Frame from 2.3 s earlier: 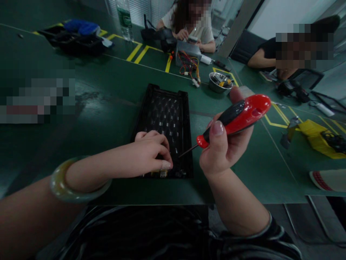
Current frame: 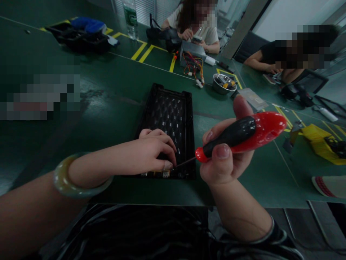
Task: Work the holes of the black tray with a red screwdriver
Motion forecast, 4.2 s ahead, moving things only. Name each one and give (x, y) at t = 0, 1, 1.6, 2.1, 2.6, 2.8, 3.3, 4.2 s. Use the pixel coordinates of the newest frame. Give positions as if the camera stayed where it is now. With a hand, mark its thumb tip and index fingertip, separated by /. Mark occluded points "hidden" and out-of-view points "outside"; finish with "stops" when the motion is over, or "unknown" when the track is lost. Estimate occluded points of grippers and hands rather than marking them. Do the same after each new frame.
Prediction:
red and black screwdriver: (235, 137) (232, 135) (229, 133) (223, 132) (218, 138) (220, 138) (223, 138) (188, 120)
left hand: (172, 166)/(174, 167) (173, 170)/(172, 169) (173, 170)/(172, 169) (173, 168)/(173, 168) (174, 169)/(173, 168) (174, 171)/(177, 168) (174, 170)/(175, 169) (163, 128)/(165, 123)
right hand: (214, 155)/(242, 103) (204, 149)/(222, 103) (214, 143)/(225, 96) (186, 148)/(225, 100) (196, 157)/(220, 114) (203, 158)/(215, 117) (213, 159)/(213, 102) (187, 122)/(180, 110)

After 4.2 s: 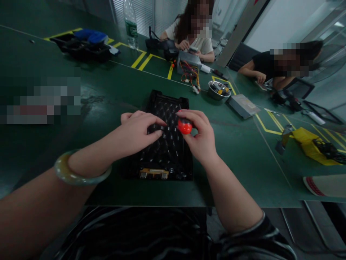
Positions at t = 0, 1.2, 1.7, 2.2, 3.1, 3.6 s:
red and black screwdriver: (184, 124) (280, 162) stops
black perforated tray: (164, 134) (162, 135) (173, 135) (247, 153) (253, 155) (253, 155)
small yellow circuit board: (154, 173) (154, 173) (154, 173) (154, 173) (267, 195) (267, 196)
left hand: (162, 132)/(163, 127) (151, 118)/(149, 103) (144, 100)/(146, 98) (145, 100)/(150, 103) (146, 102)/(149, 104) (147, 104)/(150, 104)
right hand: (184, 126)/(178, 115) (186, 131)/(185, 131) (189, 133)/(193, 131) (261, 150)/(257, 149) (270, 187)/(263, 184) (267, 186)/(260, 183)

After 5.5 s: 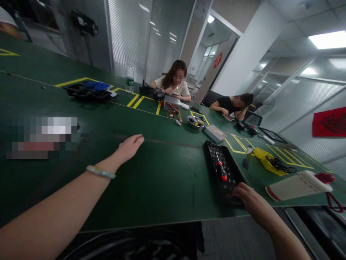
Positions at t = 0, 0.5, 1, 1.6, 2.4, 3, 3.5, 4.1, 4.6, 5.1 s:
black perforated tray: (225, 171) (225, 173) (225, 174) (171, 172) (154, 165) stops
small yellow circuit board: (236, 192) (226, 183) (226, 183) (226, 183) (146, 173) (146, 172) (146, 172) (148, 170) (144, 194) (143, 194)
right hand: (235, 191)/(232, 198) (240, 177)/(245, 174) (230, 173)/(232, 174) (187, 160)/(187, 170) (148, 179)/(147, 175) (135, 197)/(137, 193) (157, 168)/(156, 167) (151, 172)/(150, 172) (149, 195)/(148, 198) (148, 195)/(147, 197)

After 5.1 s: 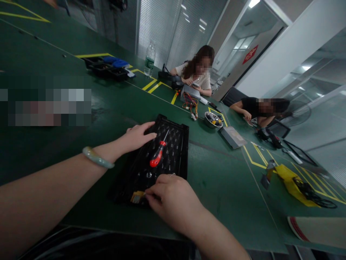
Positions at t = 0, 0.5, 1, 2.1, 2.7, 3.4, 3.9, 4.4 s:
red and black screwdriver: (159, 151) (159, 151) (159, 151) (166, 150) (200, 154) (206, 157) stops
small yellow circuit board: (141, 196) (140, 199) (140, 199) (148, 201) stops
left hand: (155, 133)/(155, 123) (155, 133)/(154, 123) (153, 132)/(154, 123) (161, 136)/(161, 131) (164, 160)/(164, 161) (159, 176)/(160, 174) (152, 180)/(154, 176) (145, 170)/(147, 171)
right hand: (147, 197)/(145, 197) (144, 199)/(145, 199) (145, 200)/(148, 203) (168, 157)/(159, 151) (207, 152)/(204, 148) (214, 157)/(212, 150) (212, 158)/(211, 150) (216, 158)/(216, 150)

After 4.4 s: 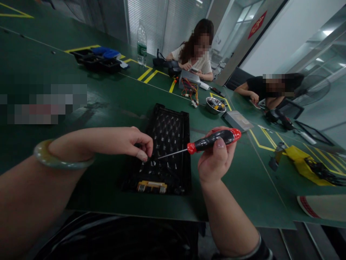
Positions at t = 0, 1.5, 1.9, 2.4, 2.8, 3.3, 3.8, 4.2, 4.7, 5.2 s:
red and black screwdriver: (208, 142) (204, 149) (181, 157) (196, 148) (201, 146) (202, 147) (201, 146) (202, 155) (190, 165) (186, 163)
left hand: (146, 158)/(149, 160) (143, 172)/(139, 174) (151, 156)/(145, 159) (139, 175)/(148, 168) (143, 166)/(147, 166) (141, 173)/(141, 175) (142, 176)/(140, 179) (145, 171)/(141, 172) (146, 169)/(143, 172) (142, 173)/(139, 176)
right hand: (216, 140)/(215, 132) (208, 147)/(207, 137) (179, 159)/(183, 144) (200, 148)/(200, 137) (205, 145)/(206, 134) (206, 146)/(207, 135) (206, 146)/(204, 135) (200, 162)/(202, 145) (184, 175)/(188, 151) (170, 173)/(184, 139)

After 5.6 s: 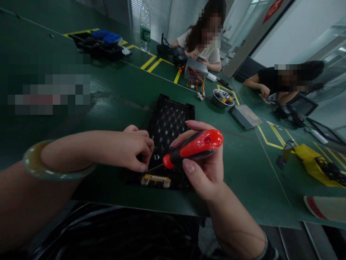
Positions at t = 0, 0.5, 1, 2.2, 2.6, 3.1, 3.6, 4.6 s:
red and black screwdriver: (189, 149) (187, 146) (204, 137) (233, 136) (232, 139) (239, 142) (244, 141) (240, 153)
left hand: (145, 166)/(145, 169) (144, 166)/(144, 169) (147, 167)/(143, 169) (167, 171)/(171, 171) (168, 169)/(169, 169) (170, 170)/(168, 170) (169, 172)/(168, 177) (171, 166)/(170, 168)
right hand: (175, 168)/(189, 124) (167, 173)/(198, 109) (189, 143)/(213, 109) (228, 131)/(242, 111) (225, 136)/(239, 112) (232, 139)/(250, 115) (239, 139)/(256, 112) (227, 156)/(245, 124)

